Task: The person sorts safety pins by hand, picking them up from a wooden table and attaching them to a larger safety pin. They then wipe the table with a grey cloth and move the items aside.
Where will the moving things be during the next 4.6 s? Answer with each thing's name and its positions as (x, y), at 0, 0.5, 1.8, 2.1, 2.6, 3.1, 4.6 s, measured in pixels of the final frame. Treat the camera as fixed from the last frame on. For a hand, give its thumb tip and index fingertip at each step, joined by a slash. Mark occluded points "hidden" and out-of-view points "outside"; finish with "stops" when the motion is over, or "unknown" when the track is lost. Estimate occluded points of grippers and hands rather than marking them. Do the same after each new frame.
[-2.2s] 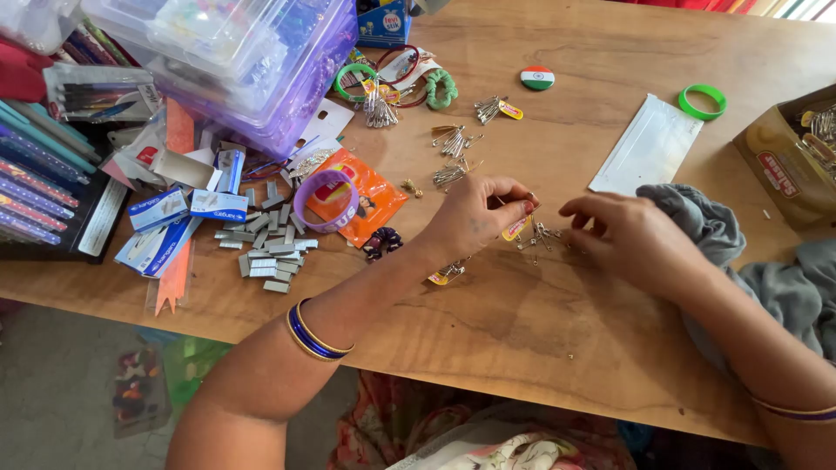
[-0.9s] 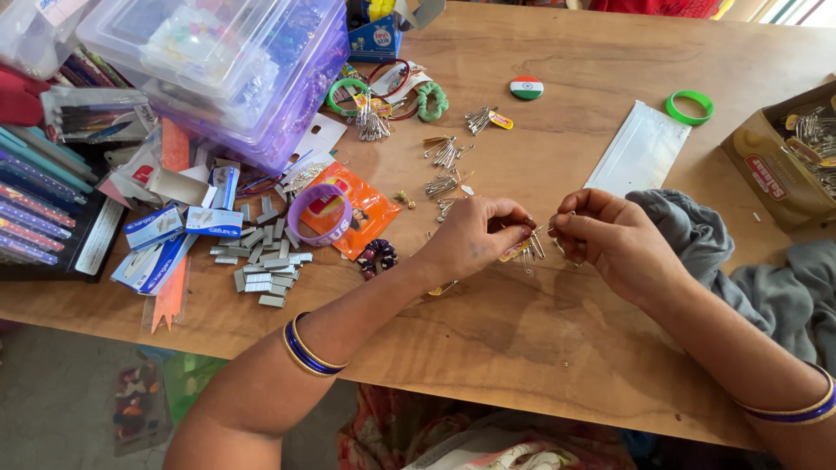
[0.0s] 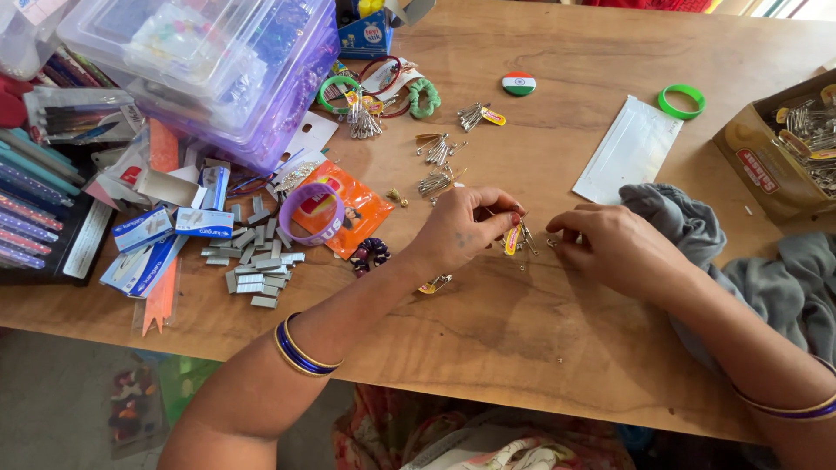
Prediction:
safety pin bunch with yellow tag: (519, 236) (518, 237) (524, 236) (525, 236) (523, 234) (519, 229) (491, 200)
small silver safety pin: hidden (551, 247) (537, 219) (536, 217) (534, 223) hidden hidden
left hand: (516, 219)/(519, 213) (517, 218)/(522, 212) (521, 220)/(526, 219) (521, 220)/(525, 219) (519, 217)/(525, 215) (510, 201)/(520, 198) (494, 181)/(501, 182)
right hand: (563, 246)/(554, 228) (559, 257)/(545, 237) (553, 218)/(541, 219) (558, 215)/(546, 215) (551, 222)/(537, 222) (561, 216)/(553, 211) (553, 240)/(556, 230)

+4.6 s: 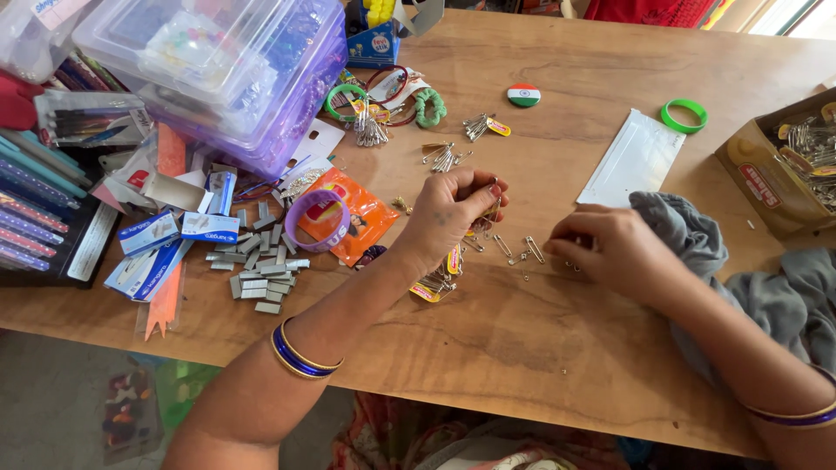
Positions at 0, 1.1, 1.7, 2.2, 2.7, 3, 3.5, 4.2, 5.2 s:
safety pin bunch with yellow tag: (492, 209) (501, 223) (500, 230) (506, 238) (515, 243) (506, 231) stops
left hand: (496, 189)/(502, 191) (503, 204)/(507, 205) (505, 211)/(508, 210) (511, 221)/(512, 217) (515, 226)/(522, 222) (511, 207)/(515, 203) (512, 207)/(514, 203) (506, 212)/(512, 207) (502, 204)/(509, 205)
right hand: (553, 249)/(556, 240) (535, 254)/(545, 238) (548, 244)/(542, 233) (538, 242)/(529, 239) (534, 244)/(526, 240) (551, 241)/(548, 231) (570, 231)/(565, 221) (583, 261)/(567, 245) (566, 279)/(551, 269)

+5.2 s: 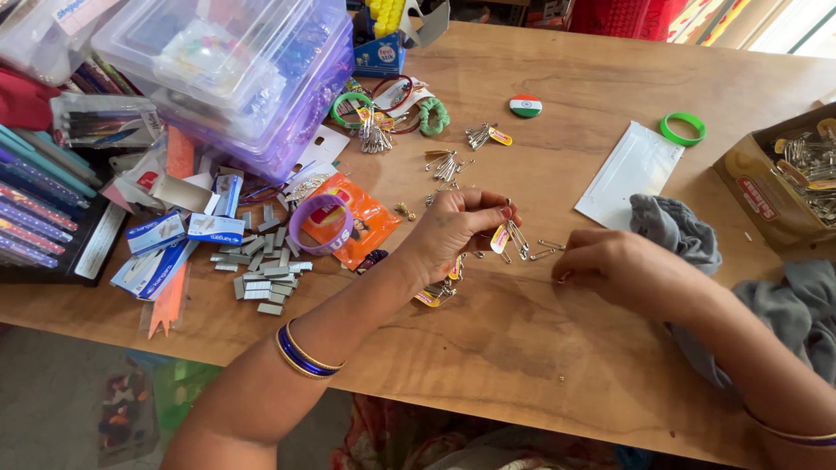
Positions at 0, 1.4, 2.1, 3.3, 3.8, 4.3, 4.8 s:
small silver safety pin: (562, 278) (532, 234) (541, 225) hidden hidden hidden hidden
small silver safety pin: hidden hidden hidden (582, 268) (546, 242) (537, 222) (534, 228)
right hand: (569, 284)/(554, 274) (555, 231)/(549, 233) (566, 227)/(560, 227) (585, 280)/(575, 262) (568, 248)/(553, 244) (561, 234)/(553, 222) (559, 239)/(552, 229)

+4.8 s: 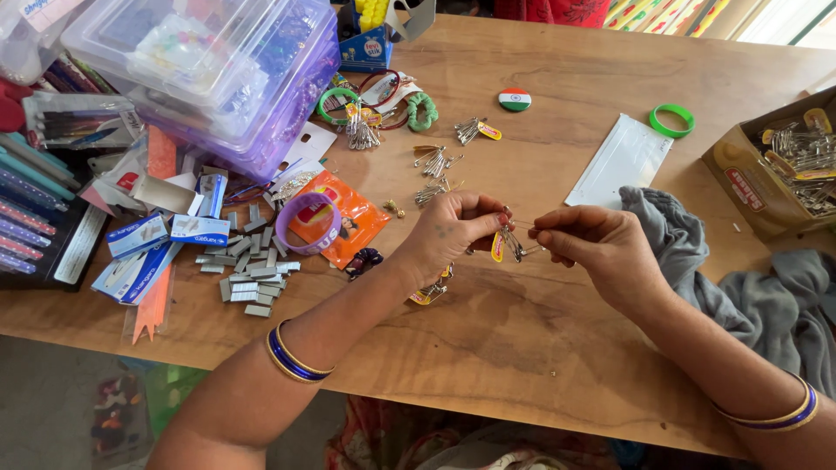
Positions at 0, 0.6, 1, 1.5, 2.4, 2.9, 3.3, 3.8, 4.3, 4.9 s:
small silver safety pin: hidden hidden (541, 240) (540, 236) (536, 228) (529, 227) (527, 229) (528, 232) hidden hidden
small silver safety pin: hidden hidden hidden hidden hidden hidden hidden hidden (542, 238) (537, 220)
right hand: (548, 236)/(541, 227) (538, 249)/(540, 238) (559, 240)/(558, 229) (537, 264)/(533, 253) (561, 221)/(559, 220) (547, 227)/(540, 223) (542, 230)/(534, 226) (547, 229)/(537, 225) (565, 217)/(567, 213) (550, 222)/(542, 223)

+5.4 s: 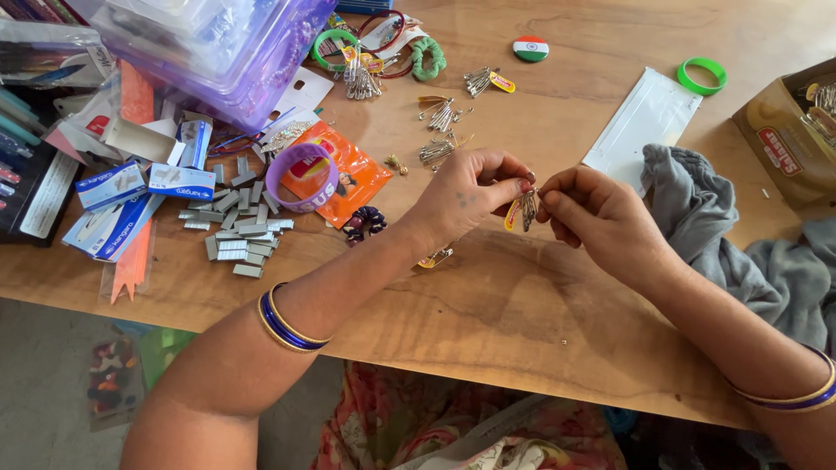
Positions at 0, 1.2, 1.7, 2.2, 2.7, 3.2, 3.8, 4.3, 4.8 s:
safety pin bunch with yellow tag: (522, 208) (515, 189) (519, 200) (522, 207) (528, 210) (527, 209) (527, 209) (541, 207) (543, 228)
small silver safety pin: hidden hidden (555, 180) (541, 189) (541, 194) hidden hidden hidden hidden
left hand: (527, 183)/(533, 180) (518, 163)/(521, 161) (519, 174)/(524, 173) (523, 183)/(529, 180) (527, 187)/(533, 183) (527, 186)/(532, 181) (529, 184)/(534, 181) (537, 201)/(547, 194) (554, 209)/(554, 208)
right hand: (552, 198)/(543, 201) (537, 237)/(532, 225) (571, 188)/(557, 178) (558, 191)/(550, 188) (560, 191)/(548, 187) (563, 190)/(552, 185) (549, 195)/(542, 196) (559, 197)/(558, 188) (568, 210)/(564, 201)

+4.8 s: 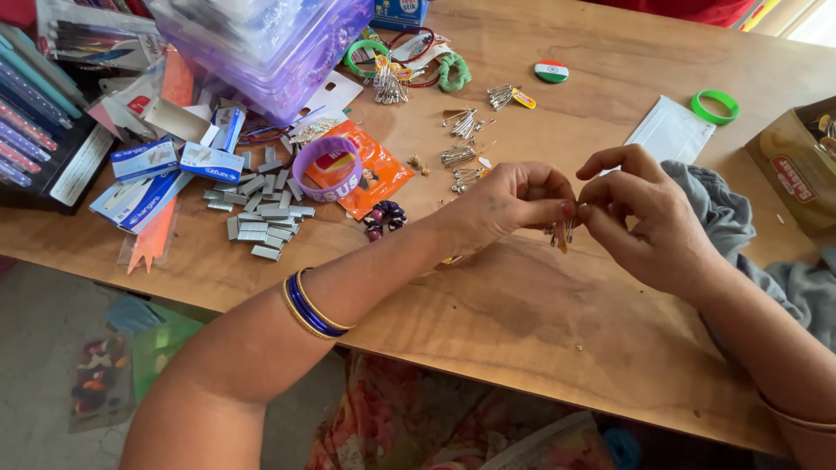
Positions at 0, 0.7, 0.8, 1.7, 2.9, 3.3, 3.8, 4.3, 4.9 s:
safety pin bunch with yellow tag: (562, 228) (573, 209) (567, 210) (560, 219) (542, 231) (539, 241) (542, 245) (549, 233) hidden
grey cloth: (773, 277) (773, 277) (773, 277) (773, 277) (773, 277) (773, 277) (773, 277) (773, 277) (724, 278)
left hand: (574, 210)/(573, 210) (570, 217)/(567, 197) (575, 222)/(576, 196) (570, 224)/(578, 204) (559, 211)/(573, 208) (555, 222)/(565, 217) (559, 227)/(570, 222) (557, 208)/(562, 202) (524, 143)/(564, 179)
right hand: (588, 212)/(583, 203) (588, 203)/(595, 195) (582, 210)/(585, 203) (579, 199)/(580, 184) (573, 202)/(567, 196) (574, 219)/(562, 213) (578, 217)/(572, 210) (604, 194)/(617, 166) (558, 235)/(534, 195)

